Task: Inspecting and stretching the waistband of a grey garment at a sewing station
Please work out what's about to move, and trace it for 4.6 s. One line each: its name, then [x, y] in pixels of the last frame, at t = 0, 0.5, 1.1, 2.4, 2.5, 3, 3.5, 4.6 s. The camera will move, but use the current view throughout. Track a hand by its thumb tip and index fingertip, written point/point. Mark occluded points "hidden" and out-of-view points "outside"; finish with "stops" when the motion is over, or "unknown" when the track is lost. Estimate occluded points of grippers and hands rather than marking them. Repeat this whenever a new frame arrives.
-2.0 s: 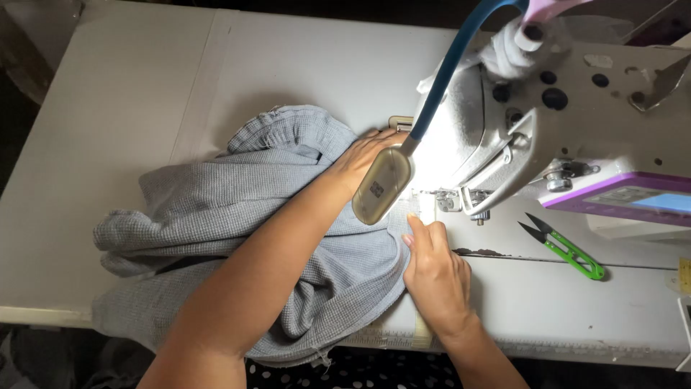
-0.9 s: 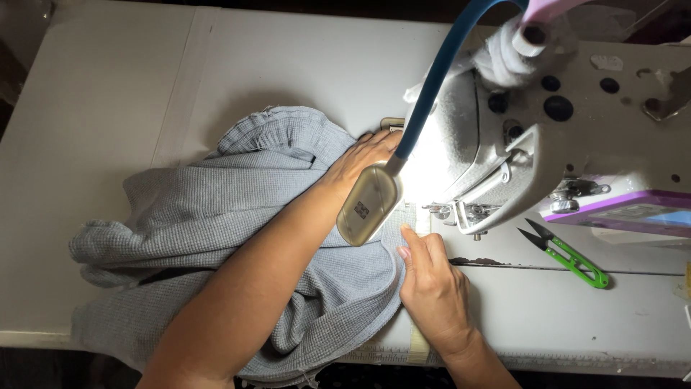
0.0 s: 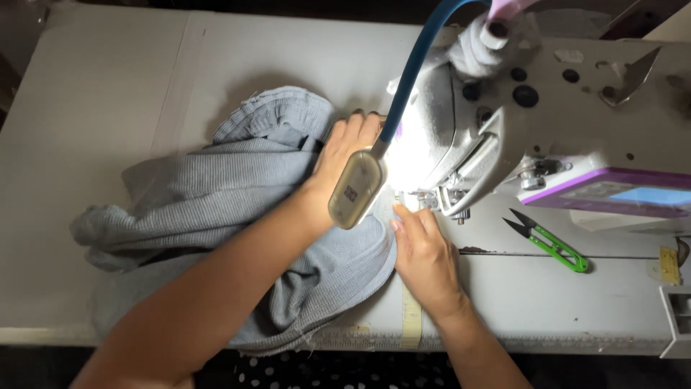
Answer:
grey waffle-knit garment: [240, 211] [245, 235] [250, 238] [246, 237] [245, 235] [247, 220] [241, 217] [245, 205]
left hand: [375, 147]/[381, 134] [359, 264]/[359, 270] [377, 305]/[377, 309] [369, 298]/[366, 302] [374, 297]/[367, 307] [389, 262]/[392, 223] [385, 255]/[388, 215] [384, 225]/[363, 172]
right hand: [394, 223]/[396, 207] [426, 221]/[416, 201] outside/[321, 381] [345, 341]/[331, 316] [382, 350]/[375, 354] [402, 289]/[386, 275] [404, 278]/[382, 264] [401, 240]/[389, 235]

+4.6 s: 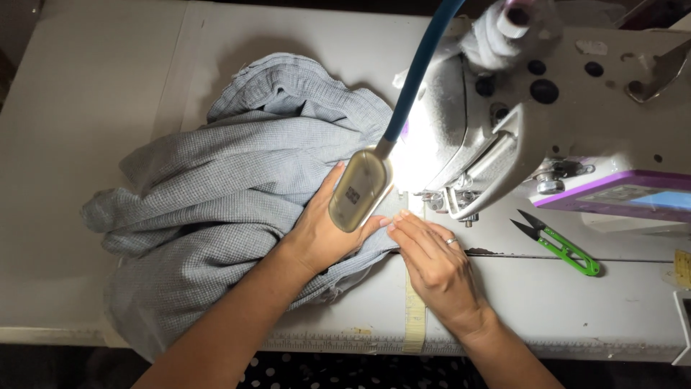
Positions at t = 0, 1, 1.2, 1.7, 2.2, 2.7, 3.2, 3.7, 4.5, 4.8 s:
grey waffle-knit garment: [240, 200] [249, 201] [246, 198] [252, 188] [252, 178] [249, 173] [250, 173] [253, 178] [224, 216] [227, 218]
left hand: [385, 220]/[363, 165] [384, 250]/[393, 216] [382, 235]/[390, 203] [379, 220]/[382, 191] [384, 206]/[375, 170] [383, 208]/[374, 169] [384, 200]/[370, 163] [387, 204]/[373, 161] [343, 281]/[355, 245] [339, 280]/[350, 241]
right hand: [403, 237]/[390, 231] [417, 269]/[392, 257] [412, 248]/[392, 241] [399, 234]/[390, 227] [398, 225]/[389, 213] [409, 226]/[387, 212] [413, 224]/[391, 209] [418, 232]/[394, 221] [374, 279]/[371, 274] [381, 285]/[368, 278]

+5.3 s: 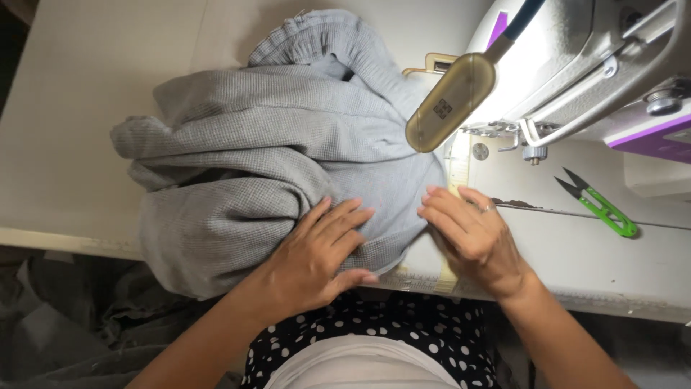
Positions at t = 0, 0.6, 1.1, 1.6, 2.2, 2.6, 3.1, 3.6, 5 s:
grey waffle-knit garment: [281, 157] [284, 144] [302, 145] [301, 143] [301, 146] [323, 136] [305, 229] [293, 280] [310, 205]
left hand: [376, 281]/[364, 242] [367, 240]/[369, 226] [394, 240]/[389, 193] [380, 252]/[376, 196] [388, 202]/[386, 192] [343, 240]/[339, 164] outside/[99, 295] [303, 288]/[327, 294] [314, 153]/[291, 128]
right hand: [421, 220]/[417, 212] [382, 245]/[373, 232] [433, 252]/[427, 247] [434, 253]/[425, 244] [431, 255]/[421, 247] [436, 252]/[429, 248] [490, 229]/[468, 233] [447, 240]/[465, 184] [426, 165]/[413, 167]

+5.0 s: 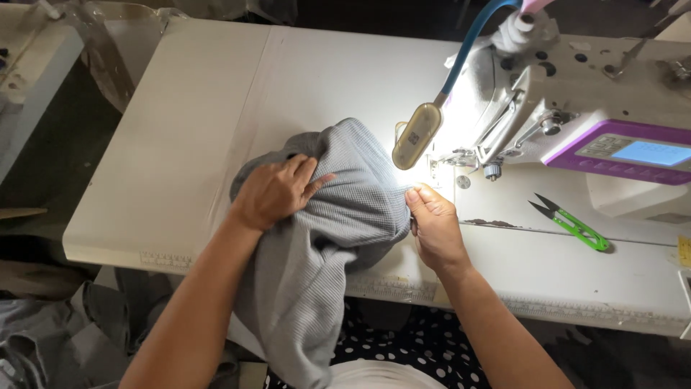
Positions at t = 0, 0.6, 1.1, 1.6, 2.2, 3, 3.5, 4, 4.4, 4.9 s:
grey waffle-knit garment: [324, 221] [316, 203] [317, 194] [330, 220] [321, 214] [280, 214] [302, 195] [305, 207] [284, 188] [288, 187]
left hand: [326, 181]/[311, 166] [361, 130]/[344, 113] [276, 214]/[305, 198] [302, 239]/[319, 212] [279, 191]/[288, 189] [237, 145]/[254, 127] [292, 144]/[277, 137] [326, 144]/[336, 130] [375, 228]/[360, 160] [376, 237]/[369, 162]
right hand: [410, 192]/[401, 194] [421, 186]/[409, 186] [416, 183]/[405, 179] [394, 212]/[401, 195] [407, 216]/[400, 215] [451, 266]/[448, 274] [333, 286]/[329, 263] [396, 229]/[421, 207] [391, 196]/[385, 184] [414, 196]/[400, 189]

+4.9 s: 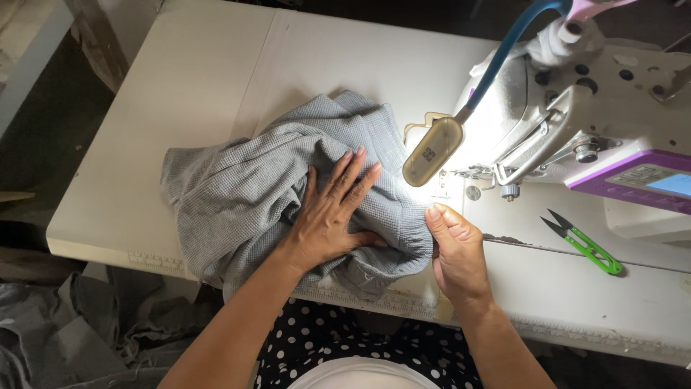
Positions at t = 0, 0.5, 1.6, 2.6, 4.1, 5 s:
grey waffle-knit garment: [292, 192] [275, 191] [293, 201] [284, 198] [290, 195] [290, 203]
left hand: [387, 248]/[381, 167] [351, 192]/[367, 173] [386, 274]/[376, 194] [380, 274]/[374, 194] [393, 254]/[400, 226] [380, 194]/[371, 205]
right hand: [429, 205]/[414, 197] [391, 262]/[387, 247] [423, 234]/[407, 235] [422, 229]/[409, 235] [438, 221]/[421, 223] [434, 189]/[418, 213]

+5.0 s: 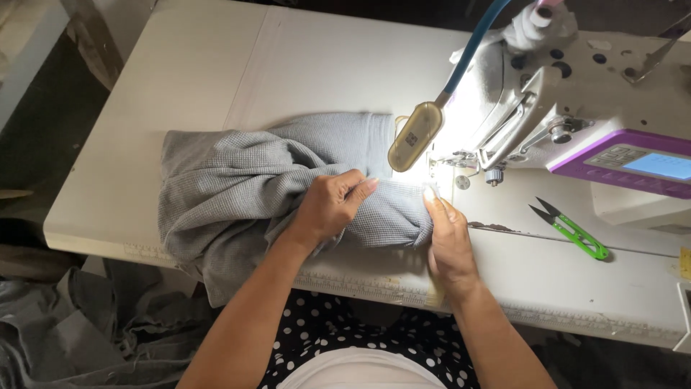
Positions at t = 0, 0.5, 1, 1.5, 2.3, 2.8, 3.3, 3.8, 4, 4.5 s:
grey waffle-knit garment: [283, 194] [280, 194] [272, 194] [271, 203] [270, 197] [269, 196] [268, 194] [266, 210] [268, 205] [257, 203]
left hand: [372, 185]/[363, 196] [386, 245]/[376, 208] [331, 224]/[347, 218] [312, 194]/[342, 179] [320, 206]/[354, 193] [324, 197]/[360, 187] [321, 195]/[360, 183] [318, 165]/[324, 169] [318, 164]/[322, 169] [339, 196]/[335, 176]
right hand: [423, 179]/[408, 202] [426, 195]/[408, 206] [425, 196]/[420, 205] [418, 219]/[413, 212] [420, 228]/[407, 232] [429, 200]/[419, 220] [428, 192]/[409, 194] [408, 213]/[401, 225] [412, 210]/[405, 226] [401, 209]/[393, 219]

